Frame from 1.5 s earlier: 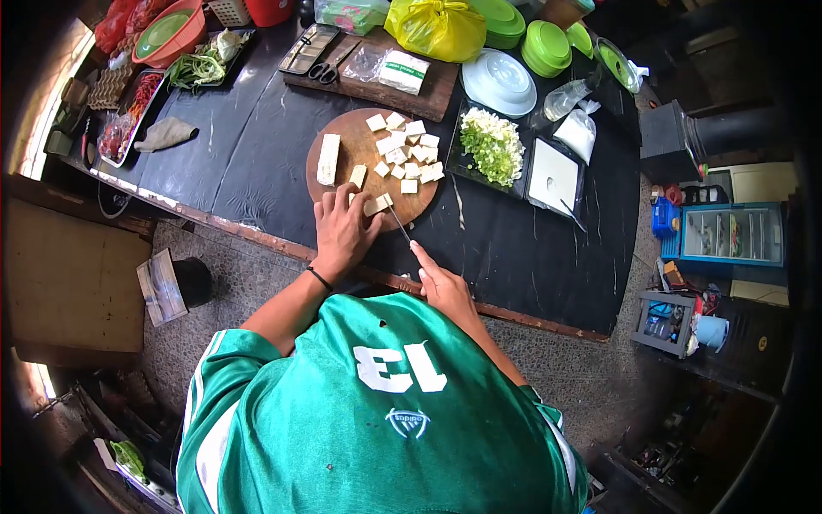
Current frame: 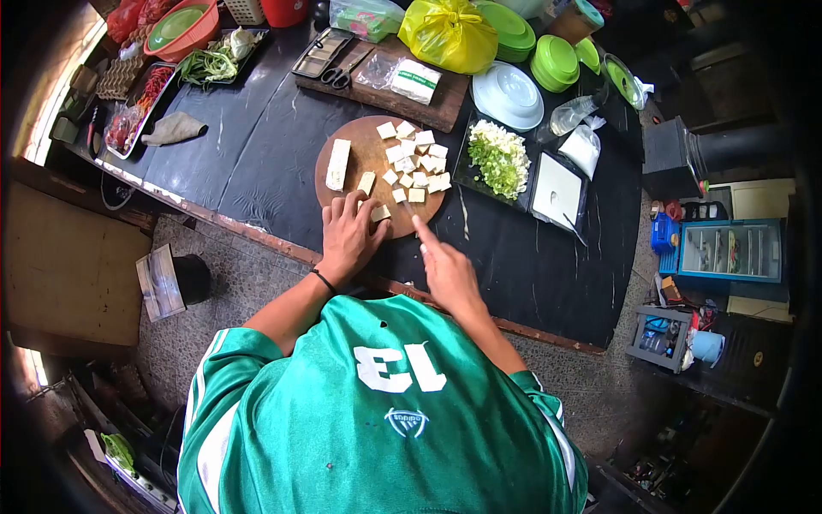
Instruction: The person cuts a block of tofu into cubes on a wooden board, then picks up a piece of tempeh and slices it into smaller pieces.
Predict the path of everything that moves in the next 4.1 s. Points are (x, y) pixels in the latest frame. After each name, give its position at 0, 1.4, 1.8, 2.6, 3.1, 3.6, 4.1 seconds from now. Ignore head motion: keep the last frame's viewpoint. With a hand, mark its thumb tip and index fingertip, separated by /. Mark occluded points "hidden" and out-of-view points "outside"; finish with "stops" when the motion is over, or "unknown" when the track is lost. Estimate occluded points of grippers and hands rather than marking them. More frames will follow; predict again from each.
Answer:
kitchen knife: (411, 212) (402, 225) (399, 223) (489, 216) (505, 237) (490, 232) (423, 234)
thin tofu strip: (365, 185) (365, 185) (365, 185) (365, 185) (365, 185) (376, 208) (378, 217)
short tofu strip: (379, 213) (386, 206) (388, 202) (395, 193) stops
left hand: (383, 224)/(377, 204) (384, 216)/(380, 199) (384, 216)/(380, 199) (387, 171)/(385, 142) (376, 199)/(359, 165) (370, 216)/(368, 197) (372, 224)/(372, 206)
right hand: (424, 250)/(418, 216) (418, 272)/(414, 237) (415, 268)/(411, 233) (484, 256)/(492, 226) (497, 273)/(511, 249) (484, 268)/(497, 241) (424, 268)/(432, 236)

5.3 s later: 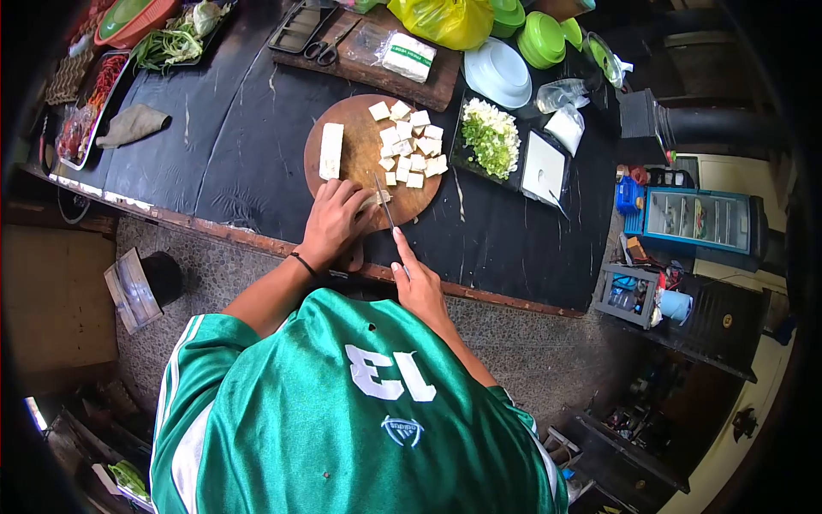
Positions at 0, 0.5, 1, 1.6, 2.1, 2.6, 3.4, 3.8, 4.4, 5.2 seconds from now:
kitchen knife: (388, 215) (386, 213) (384, 210) (436, 178) (389, 219) (385, 218) (380, 210) (433, 178) (389, 218) (381, 216)
right hand: (395, 264)/(400, 225) (392, 265)/(395, 225) (391, 264)/(393, 222) (433, 228)/(445, 189) (397, 270)/(402, 231) (394, 266)/(397, 228) (395, 259)/(393, 221) (431, 229)/(442, 187) (397, 270)/(403, 230) (393, 266)/(394, 226)

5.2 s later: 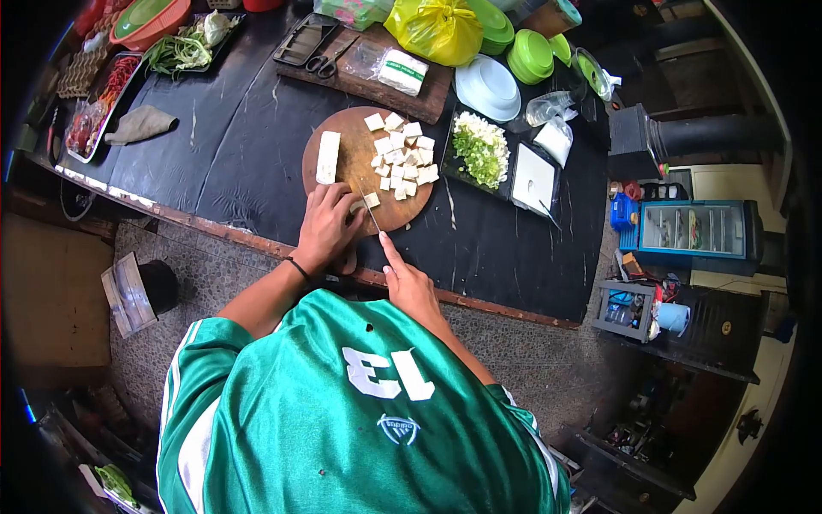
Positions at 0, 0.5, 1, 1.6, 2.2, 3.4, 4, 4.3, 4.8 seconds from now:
kitchen knife: (374, 220) (440, 185) (390, 211) (422, 206) (391, 221) (366, 223) (384, 213) (432, 204) (438, 228)
thin tofu strip: (357, 206) (356, 207) (362, 205) (378, 193) (358, 207) (355, 205) (351, 209) (356, 215) (385, 192)
left hand: (361, 213)/(359, 196) (359, 213)/(356, 197) (370, 211)/(365, 191) (376, 202)/(374, 185) (352, 223)/(345, 203) (353, 215)/(347, 200) (353, 215)/(347, 203) (357, 218)/(356, 208) (385, 201)/(386, 185)
right hand: (385, 269)/(386, 230) (434, 239)/(446, 202) (403, 255)/(401, 219) (422, 254)/(432, 219) (402, 266)/(405, 228) (380, 271)/(379, 233) (392, 265)/(393, 226) (427, 252)/(442, 217) (431, 271)/(447, 238)

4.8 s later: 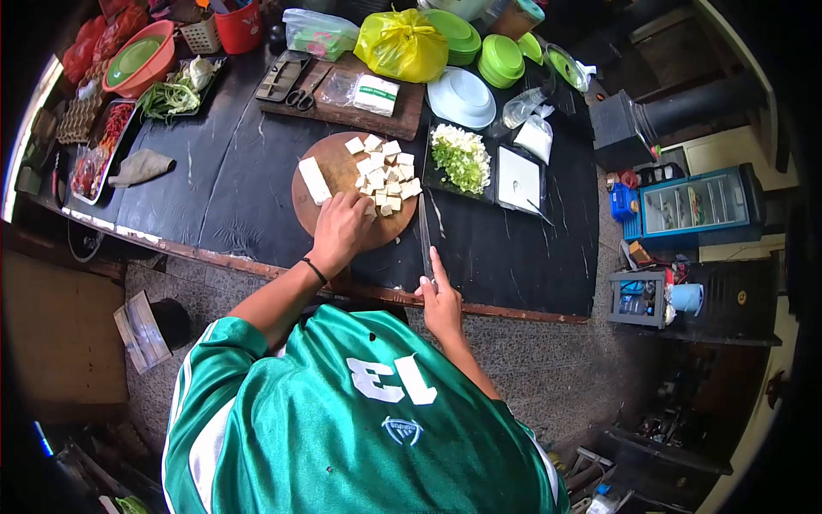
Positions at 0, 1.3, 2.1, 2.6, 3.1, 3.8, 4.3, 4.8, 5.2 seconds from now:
kitchen knife: (425, 238) (455, 207) (451, 197) (435, 193) (399, 194) (375, 214) (349, 214) (349, 213) (354, 209)
thick white tofu block: (315, 180) (315, 180) (315, 176) (331, 202) (323, 203) (333, 204) (322, 197) (324, 195) (325, 190)
left hand: (371, 217)/(370, 203) (365, 221)/(363, 208) (329, 182)/(308, 155) (333, 200)/(310, 180) (320, 207)/(307, 181) (315, 202)/(328, 181) (312, 213)/(311, 182) (315, 211)/(316, 181) (323, 204)/(320, 175)
right hand: (423, 280)/(435, 246) (460, 248)/(467, 216) (461, 237)/(462, 207) (451, 233)/(451, 202) (419, 238)/(415, 204) (370, 264)/(385, 230) (349, 263)/(360, 227) (349, 259)/(358, 225) (352, 256)/(365, 222)

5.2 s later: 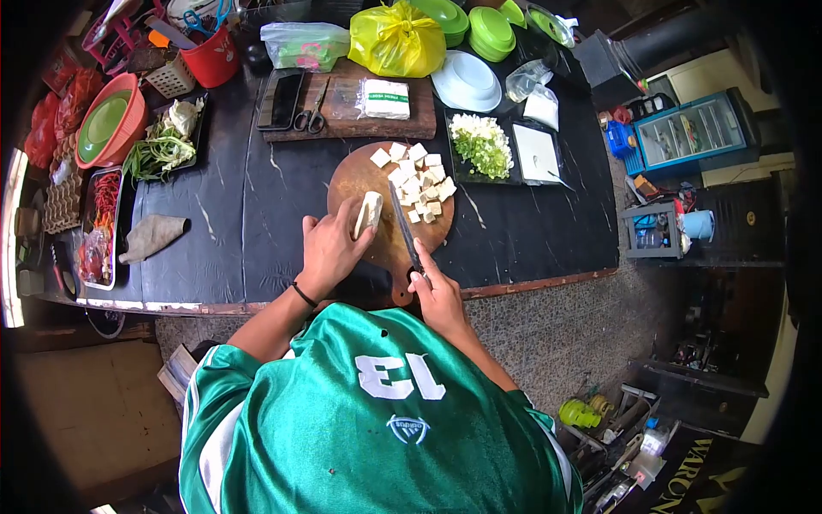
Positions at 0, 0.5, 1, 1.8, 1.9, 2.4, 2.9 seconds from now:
kitchen knife: (405, 229) (401, 234) (400, 231) (380, 234) (378, 233) (379, 229) (380, 227)
left hand: (372, 230)/(359, 201) (363, 245)/(356, 208) (361, 249)/(373, 212) (373, 243)/(370, 212) stops
right hand: (414, 275)/(419, 238) (408, 278)/(414, 240) (407, 278)/(414, 240) (386, 274)/(391, 238) stops

